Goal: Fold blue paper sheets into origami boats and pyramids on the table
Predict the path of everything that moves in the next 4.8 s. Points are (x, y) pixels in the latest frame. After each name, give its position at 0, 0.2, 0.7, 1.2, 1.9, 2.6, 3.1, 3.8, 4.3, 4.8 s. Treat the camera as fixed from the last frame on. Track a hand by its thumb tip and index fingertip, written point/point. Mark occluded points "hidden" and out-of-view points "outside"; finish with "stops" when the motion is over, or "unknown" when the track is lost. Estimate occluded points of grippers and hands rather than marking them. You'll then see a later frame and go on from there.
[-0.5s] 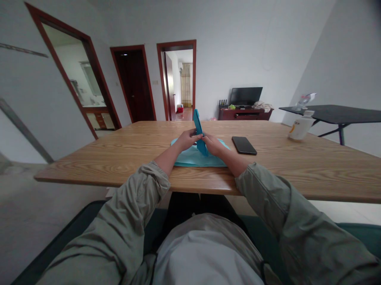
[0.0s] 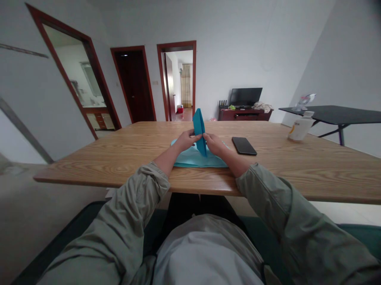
teal origami paper boat: (199, 131) (199, 131) (200, 132) (199, 138) (199, 148) (199, 147) (200, 149) (200, 145) (194, 129) (202, 131)
left hand: (203, 135)/(203, 134) (203, 135)/(202, 133) (198, 136)/(193, 124) (192, 138)/(195, 129) (192, 151)/(193, 151) (192, 147)/(196, 137) (197, 150)/(197, 146) (203, 139)/(202, 139) (191, 125)/(189, 127) (201, 132)/(201, 131)
right hand: (203, 134)/(198, 138) (202, 134)/(198, 138) (203, 135)/(201, 136) (208, 136)/(205, 130) (208, 153)/(205, 148) (208, 147)/(208, 146) (206, 150)/(205, 149) (204, 138)/(203, 141) (204, 130)/(207, 128) (201, 132)/(199, 130)

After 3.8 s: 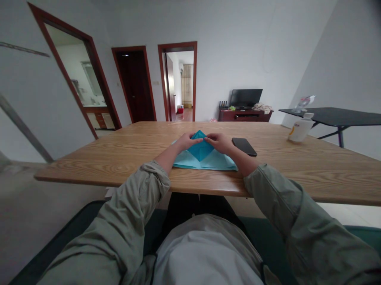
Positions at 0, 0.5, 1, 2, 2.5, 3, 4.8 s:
teal origami paper boat: (200, 146) (194, 130) (202, 132) (205, 132) (202, 138) stops
left hand: (203, 140)/(202, 139) (192, 125)/(190, 128) (202, 132)/(202, 132) (203, 139)/(205, 135) (201, 136)/(201, 130) (202, 137)/(202, 134) (197, 140)/(202, 135)
right hand: (204, 138)/(203, 141) (205, 131)/(207, 129) (201, 132)/(200, 131) (208, 136)/(205, 134) (205, 134)/(200, 138) (201, 137)/(200, 139) (203, 140)/(199, 130)

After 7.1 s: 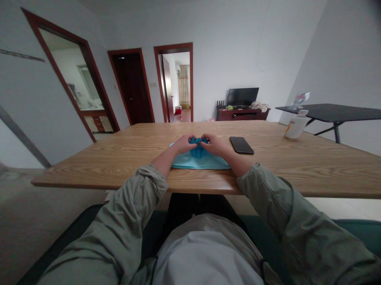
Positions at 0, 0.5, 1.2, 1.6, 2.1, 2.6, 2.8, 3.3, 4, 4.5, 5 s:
left hand: (197, 145)/(197, 143) (189, 150)/(189, 147) (184, 148)/(188, 148) (184, 148)/(187, 149) (187, 149)/(187, 150) (187, 149)/(187, 150) (186, 149)/(188, 150) (192, 148)/(190, 146) (192, 145)/(192, 144) (191, 148)/(192, 148) (189, 147)/(190, 147)
right hand: (201, 143)/(200, 142) (204, 148)/(204, 145) (203, 150)/(206, 147) (201, 151)/(206, 151) (201, 147)/(209, 151) (201, 145)/(210, 151) (201, 145)/(210, 150) (202, 144)/(210, 150) (202, 146)/(203, 145) (203, 147)/(201, 144) (203, 146)/(207, 147)

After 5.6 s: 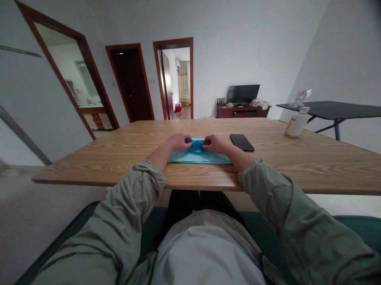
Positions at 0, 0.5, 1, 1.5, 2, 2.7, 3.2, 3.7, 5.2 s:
left hand: (191, 145)/(192, 143) (190, 144)/(187, 145) (189, 143)/(187, 145) (192, 144)/(191, 146) (193, 144)/(190, 148) (193, 143)/(189, 148) (194, 145)/(191, 148) (193, 143)/(188, 148) (183, 137)/(186, 136)
right hand: (203, 147)/(205, 145) (203, 143)/(207, 144) (202, 142)/(208, 144) (201, 145)/(207, 147) (203, 144)/(208, 148) (204, 144)/(207, 148) (203, 146)/(204, 149) (203, 145)/(206, 148) (204, 138)/(204, 139)

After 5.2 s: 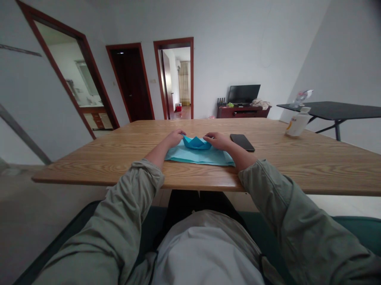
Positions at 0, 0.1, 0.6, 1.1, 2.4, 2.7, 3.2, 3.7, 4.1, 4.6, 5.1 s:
teal origami paper boat: (196, 143) (197, 144) (183, 133) (164, 133) stops
light blue creased paper sheet: (195, 154) (195, 154) (195, 154) (195, 154) (191, 147) (193, 147) (195, 140) (196, 133) (194, 142) stops
left hand: (182, 137)/(186, 136) (183, 140)/(186, 138) (174, 131)/(174, 131) (162, 133)/(161, 131) (181, 143)/(181, 144) (185, 145)/(181, 147) (184, 141)/(183, 141) (185, 133)/(183, 129) (183, 133)/(185, 132) (189, 138)/(189, 135) (188, 141)/(188, 137)
right hand: (204, 138)/(204, 139) (205, 135)/(205, 136) (213, 130)/(214, 131) (212, 133)/(215, 134) (193, 155)/(192, 149) (200, 150)/(200, 142) (204, 140)/(206, 137) (206, 133)/(204, 131) (208, 139)/(203, 137) (208, 142)/(201, 140) (205, 132)/(206, 125)

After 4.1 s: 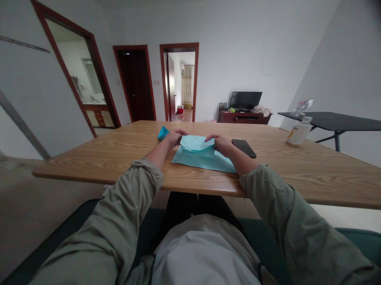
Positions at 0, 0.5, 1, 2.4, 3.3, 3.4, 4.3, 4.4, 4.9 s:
light blue creased paper sheet: (197, 145) (196, 148) (197, 147) (194, 154) (194, 154) (194, 154) (194, 154) (194, 154) (200, 155)
left hand: (186, 136)/(188, 134) (191, 141)/(192, 138) (190, 143)/(190, 140) unknown
right hand: (210, 143)/(206, 141) (210, 145)/(203, 144) (207, 136)/(209, 129) (198, 153)/(197, 147) (200, 149)/(197, 150) (199, 154)/(195, 152) (198, 154)/(197, 149) (199, 154)/(196, 149) (204, 144)/(202, 142)

